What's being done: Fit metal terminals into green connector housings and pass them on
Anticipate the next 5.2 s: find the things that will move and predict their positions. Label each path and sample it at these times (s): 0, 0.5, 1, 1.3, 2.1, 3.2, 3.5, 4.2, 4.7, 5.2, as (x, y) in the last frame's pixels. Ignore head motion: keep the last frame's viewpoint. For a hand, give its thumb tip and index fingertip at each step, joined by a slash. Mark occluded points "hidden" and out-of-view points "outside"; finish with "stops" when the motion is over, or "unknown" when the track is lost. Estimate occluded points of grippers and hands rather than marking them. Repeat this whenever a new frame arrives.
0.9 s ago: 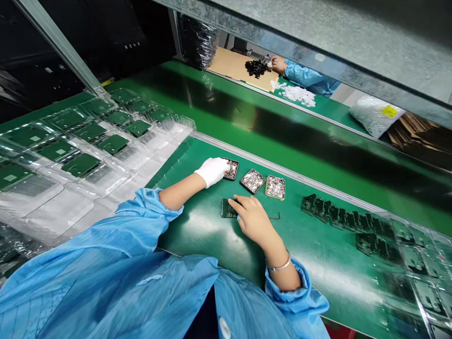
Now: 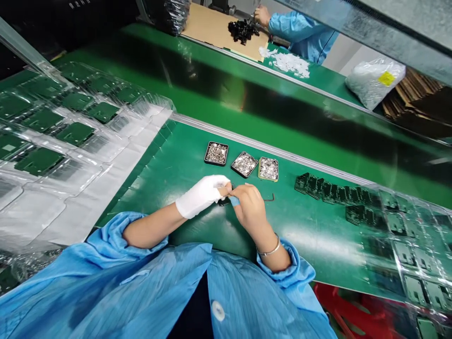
left hand: (234, 188)/(227, 195) (229, 198)/(226, 204) (228, 204)/(234, 188) (229, 207)/(235, 193) (228, 199)/(236, 191) (226, 200)/(226, 199) (225, 194)/(228, 188) (223, 188)/(224, 188) (222, 186)/(224, 186) (222, 185)/(223, 185)
right hand: (236, 198)/(226, 194) (234, 208)/(231, 208) (246, 197)/(244, 198) (238, 202)/(234, 203) (240, 202)/(235, 201) (235, 206)/(227, 197) (246, 180)/(239, 179) (250, 170)/(243, 170) stops

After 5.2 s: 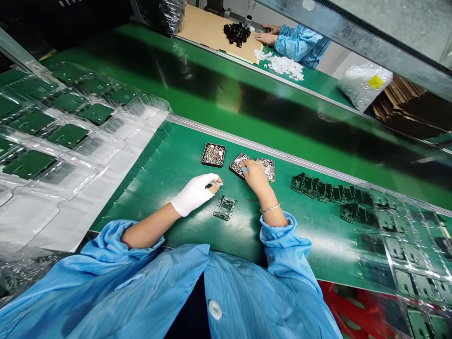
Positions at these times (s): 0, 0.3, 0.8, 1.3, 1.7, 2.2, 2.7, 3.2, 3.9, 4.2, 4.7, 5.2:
green connector housing: (225, 208) (225, 208) (225, 208) (224, 207) (222, 202) (221, 208) (221, 210) (230, 199) stops
left hand: (220, 185)/(221, 186) (220, 186)/(221, 186) (227, 189)/(225, 194) (227, 217)/(229, 190) (223, 207)/(228, 194) (220, 200)/(222, 200) (219, 199)/(220, 201) (223, 206)/(226, 187) (220, 207)/(229, 189) (220, 207)/(229, 189) (222, 206)/(225, 191) (226, 207)/(230, 190)
right hand: (248, 170)/(240, 168) (247, 170)/(240, 170) (230, 194)/(229, 193) (239, 197)/(238, 200) (235, 201)/(231, 203) (233, 206)/(225, 203) (232, 206)/(223, 202) (250, 200)/(243, 196) (246, 205)/(238, 201) (244, 204)/(241, 205) (247, 196)/(244, 198) (259, 183)/(252, 182)

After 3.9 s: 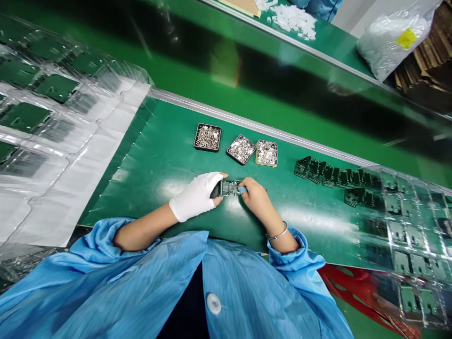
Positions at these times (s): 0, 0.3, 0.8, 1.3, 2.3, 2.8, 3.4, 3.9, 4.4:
green connector housing: (229, 188) (229, 187) (230, 186) (230, 188) (230, 190) (226, 197) (227, 191) stops
left hand: (218, 196)/(227, 177) (218, 196)/(226, 176) (220, 195)/(223, 179) (223, 196)/(228, 177) (221, 193)/(224, 173) (232, 187)/(227, 192) (225, 184)/(231, 179) (229, 179)/(229, 182) (226, 184)/(230, 180)
right hand: (246, 192)/(237, 189) (244, 191)/(240, 192) (246, 184)/(243, 185) (260, 169)/(252, 168) (275, 159)/(268, 156) (229, 187)/(226, 189) (237, 185)/(230, 183) (235, 186)/(229, 183) (238, 188)/(229, 183)

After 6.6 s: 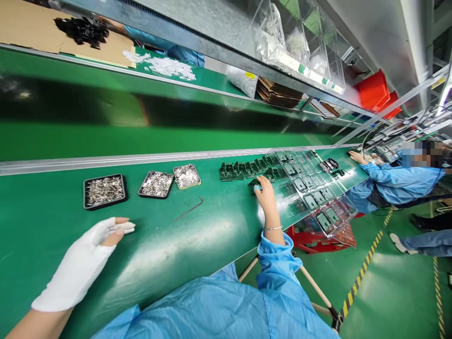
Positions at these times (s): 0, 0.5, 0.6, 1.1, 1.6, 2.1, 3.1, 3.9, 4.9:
green connector housing: hidden hidden hidden hidden hidden (129, 250) (143, 240) (134, 234) (136, 231)
left hand: (124, 227)/(127, 223) (71, 249)/(83, 242) outside/(9, 258) unknown
right hand: (257, 188)/(255, 178) (262, 179)/(266, 170) unknown

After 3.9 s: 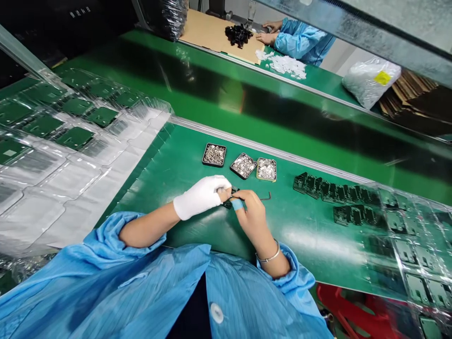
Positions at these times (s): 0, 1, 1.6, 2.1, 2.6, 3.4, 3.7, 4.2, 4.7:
green connector housing: (229, 200) (227, 197) (228, 201) (229, 202) (227, 200) (226, 208) stops
left hand: (233, 193)/(226, 198) (229, 213)/(229, 190) (229, 208)/(235, 194) (228, 209)/(234, 196) (228, 199)/(234, 195) (226, 201)/(227, 199) (225, 201)/(226, 200) (215, 192)/(220, 189) (216, 187)/(220, 186)
right hand: (237, 200)/(229, 197) (235, 209)/(236, 211) (239, 201)/(235, 202) (240, 202)/(235, 202) (237, 203)/(233, 202) (236, 208)/(227, 197) (234, 206)/(225, 199) (247, 168)/(241, 167) (248, 167)/(243, 168)

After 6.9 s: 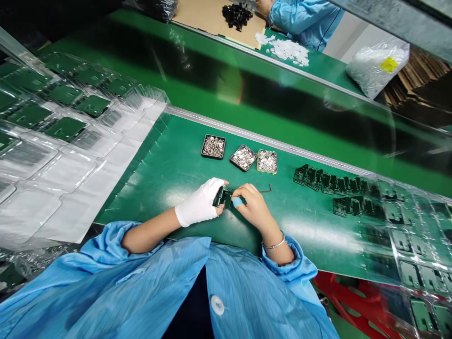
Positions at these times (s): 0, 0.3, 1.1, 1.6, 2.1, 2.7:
left hand: (220, 204)/(229, 186) (220, 204)/(229, 190) (219, 194)/(220, 198) (222, 201)/(226, 181) (220, 203)/(224, 186) (221, 204)/(225, 188)
right hand: (238, 199)/(232, 200) (239, 199)/(231, 198) (232, 202)/(223, 199) (249, 194)/(242, 191) (246, 200)/(239, 199) (245, 203)/(238, 202)

